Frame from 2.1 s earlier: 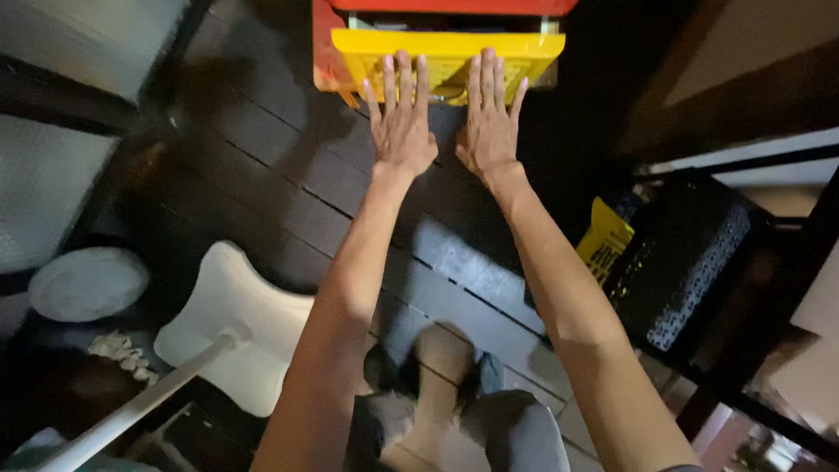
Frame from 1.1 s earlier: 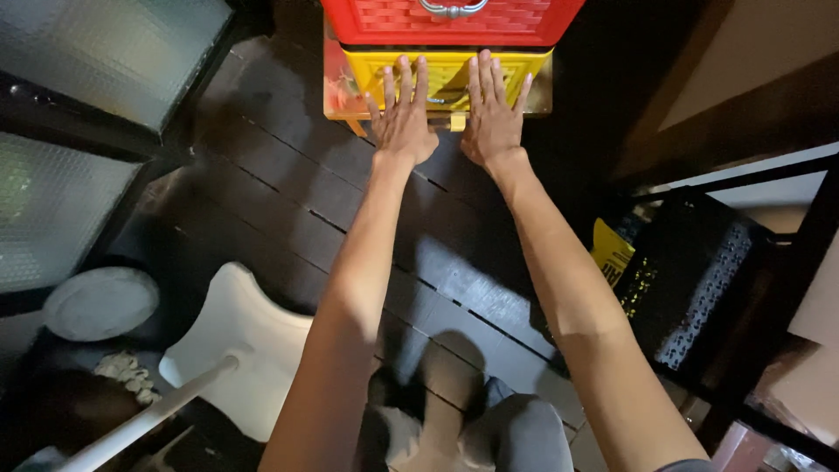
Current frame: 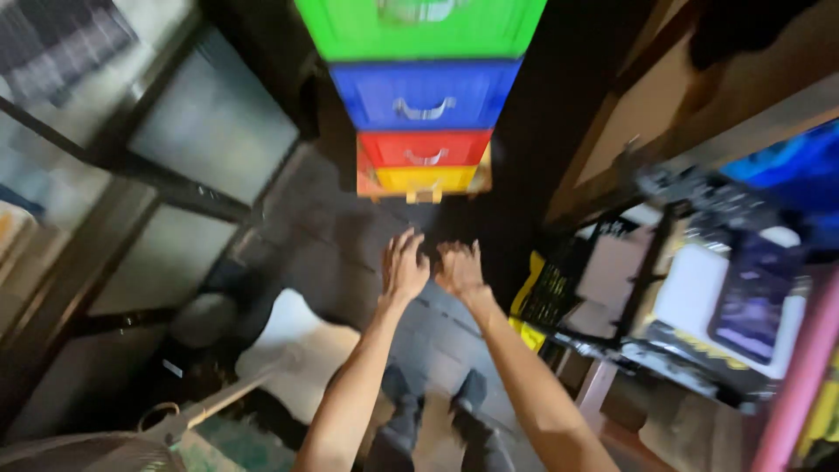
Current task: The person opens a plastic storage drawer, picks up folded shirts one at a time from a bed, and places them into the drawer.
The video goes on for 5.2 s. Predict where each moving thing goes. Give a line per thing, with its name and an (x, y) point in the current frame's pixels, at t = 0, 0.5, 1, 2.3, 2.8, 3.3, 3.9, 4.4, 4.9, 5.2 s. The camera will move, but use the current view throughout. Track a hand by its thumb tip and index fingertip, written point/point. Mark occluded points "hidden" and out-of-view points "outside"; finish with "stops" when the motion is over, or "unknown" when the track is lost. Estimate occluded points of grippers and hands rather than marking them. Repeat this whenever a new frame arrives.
blue plastic drawer: (423, 96) (423, 96) (423, 96) (423, 96) (423, 96) (446, 120) (446, 180) (441, 226) (437, 242) (434, 244)
left hand: (421, 255)/(420, 237) (409, 285)/(408, 263) (367, 305)/(363, 278) (428, 151)/(424, 122) (424, 135)/(424, 93) (425, 143)/(431, 125) (434, 216)/(436, 214) (428, 293)/(432, 292) (421, 320)/(421, 323) (417, 321)/(420, 320)
right hand: (437, 266)/(440, 247) (438, 289)/(444, 261) (420, 310)/(429, 280) (468, 168)/(469, 126) (458, 150)/(456, 102) (462, 148)/(458, 132) (462, 219)/(463, 215) (457, 287)/(459, 283) (450, 316)/(453, 310) (447, 317)/(449, 313)

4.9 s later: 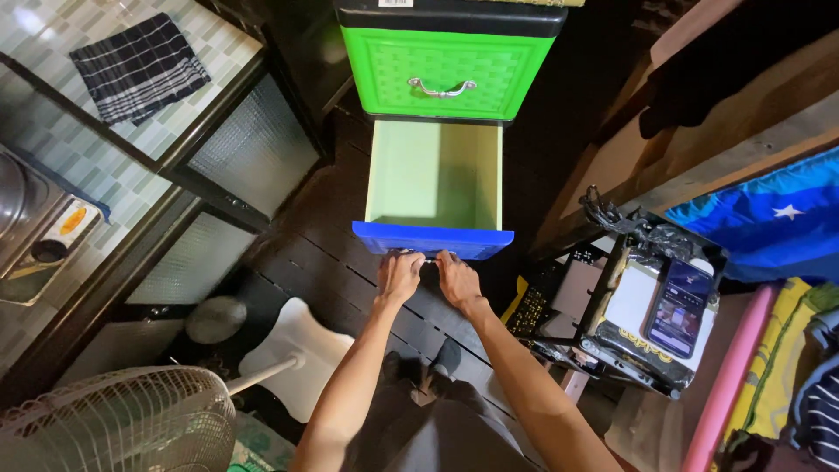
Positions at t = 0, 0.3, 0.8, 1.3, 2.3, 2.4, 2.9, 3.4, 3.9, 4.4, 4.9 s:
left hand: (420, 259)/(420, 262) (417, 260)/(419, 261) (415, 262)/(417, 259) (413, 265)/(415, 261) (510, 337)/(513, 332) (532, 353)/(534, 348) outside outside outside outside outside
right hand: (440, 262)/(442, 260) (437, 264)/(439, 262) (434, 265)/(436, 261) (436, 278)/(438, 262) (525, 352)/(535, 343) (546, 373)/(556, 365) outside outside outside outside outside

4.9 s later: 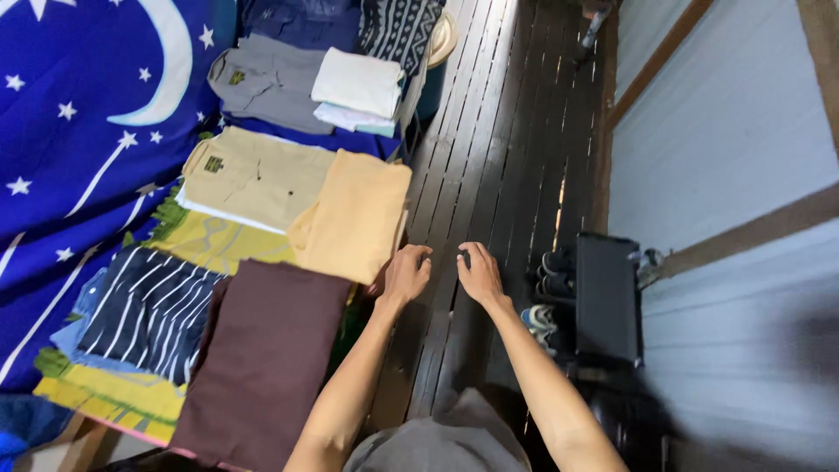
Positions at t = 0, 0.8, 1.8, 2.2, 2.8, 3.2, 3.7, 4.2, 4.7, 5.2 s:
left hand: (426, 262)/(427, 252) (464, 142)/(464, 137) (474, 24)/(472, 22) outside outside outside outside outside outside outside
right hand: (460, 256)/(463, 246) (487, 145)/(488, 138) (495, 30)/(495, 26) outside outside outside outside outside outside outside

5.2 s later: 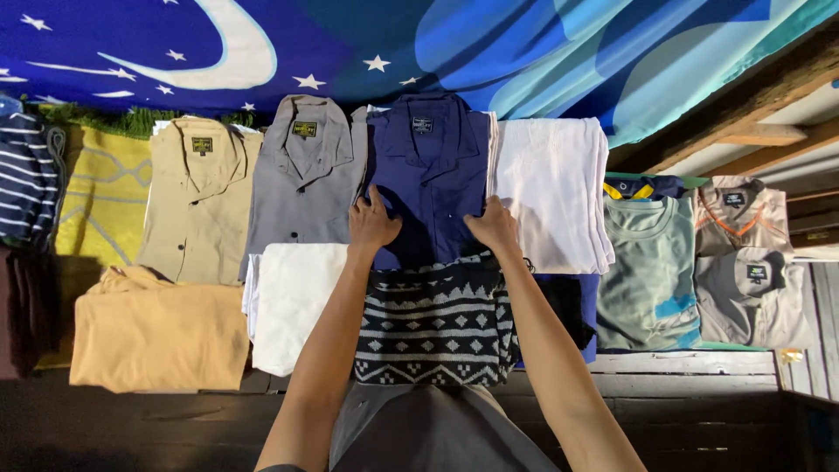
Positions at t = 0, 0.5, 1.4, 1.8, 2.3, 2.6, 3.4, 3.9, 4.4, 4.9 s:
folded navy button-up shirt: (427, 181) (427, 181) (431, 195) (438, 195) (435, 202) (434, 207) (430, 210) (422, 201) stops
left hand: (399, 218)/(368, 184) (398, 217)/(368, 184) (391, 205)/(369, 173) (391, 193)/(362, 159) (384, 191)/(369, 174) (386, 194)/(378, 170) (397, 206)/(384, 204) (377, 195)/(380, 187) (363, 189)/(361, 170) (374, 221)/(355, 196)
right hand: (467, 219)/(487, 206) (464, 207)/(478, 194) (453, 191)/(466, 174) (462, 191)/(469, 181) (458, 195)/(464, 184) (458, 195)/(468, 178) (456, 203)/(461, 192) (448, 208)/(456, 191) (455, 197)/(460, 175) (444, 231)/(471, 190)

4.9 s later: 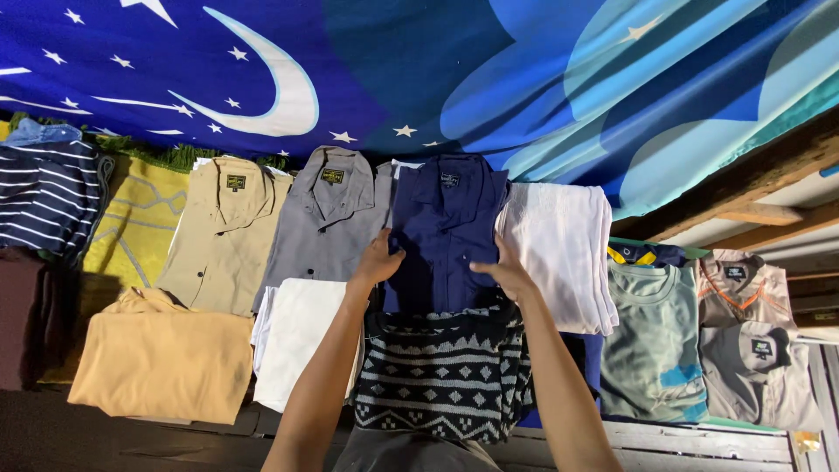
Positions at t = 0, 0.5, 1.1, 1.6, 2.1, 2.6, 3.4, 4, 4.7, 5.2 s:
folded navy button-up shirt: (444, 236) (450, 242) (448, 259) (446, 268) (417, 273) (293, 314) outside outside outside outside
left hand: (401, 253)/(385, 229) (408, 231)/(416, 242) (410, 246)/(397, 224) (407, 249)/(409, 229) (366, 271)/(370, 258) (238, 354)/(229, 328) outside outside outside outside
right hand: (468, 268)/(494, 232) (494, 246)/(488, 243) (486, 257)/(494, 246) (483, 256)/(489, 241) (457, 259)/(462, 242) (334, 293)/(334, 265) outside outside outside outside

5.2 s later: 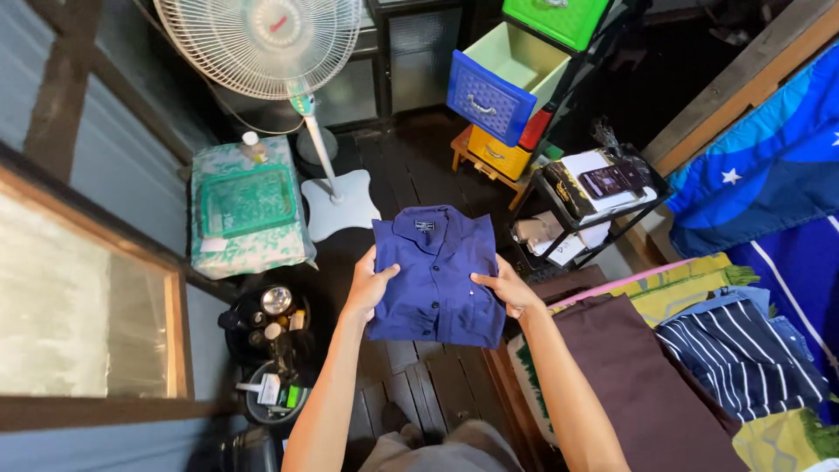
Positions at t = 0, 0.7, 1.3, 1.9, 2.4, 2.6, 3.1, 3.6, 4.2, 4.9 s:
folded navy button-up shirt: (435, 277) (441, 149) (471, 55) (485, 25) (495, 44) (500, 49) (509, 48) (509, 59) (505, 78) (507, 71)
left hand: (398, 266)/(396, 243) (413, 133)/(413, 117) (447, 36)/(449, 22) (470, 7)/outside (479, 24)/(487, 18) (487, 26)/(493, 20) (498, 31)/(508, 22) (496, 47)/(499, 30) (488, 73)/(496, 76) (496, 71)/(500, 73)
right hand: (471, 276)/(471, 250) (469, 149)/(473, 133) (496, 58)/(503, 49) (509, 20)/(514, 18) (519, 42)/(522, 36) (524, 48)/(527, 42) (530, 50)/(538, 37) (522, 68)/(544, 56) (499, 95)/(508, 97) (504, 79)/(511, 81)

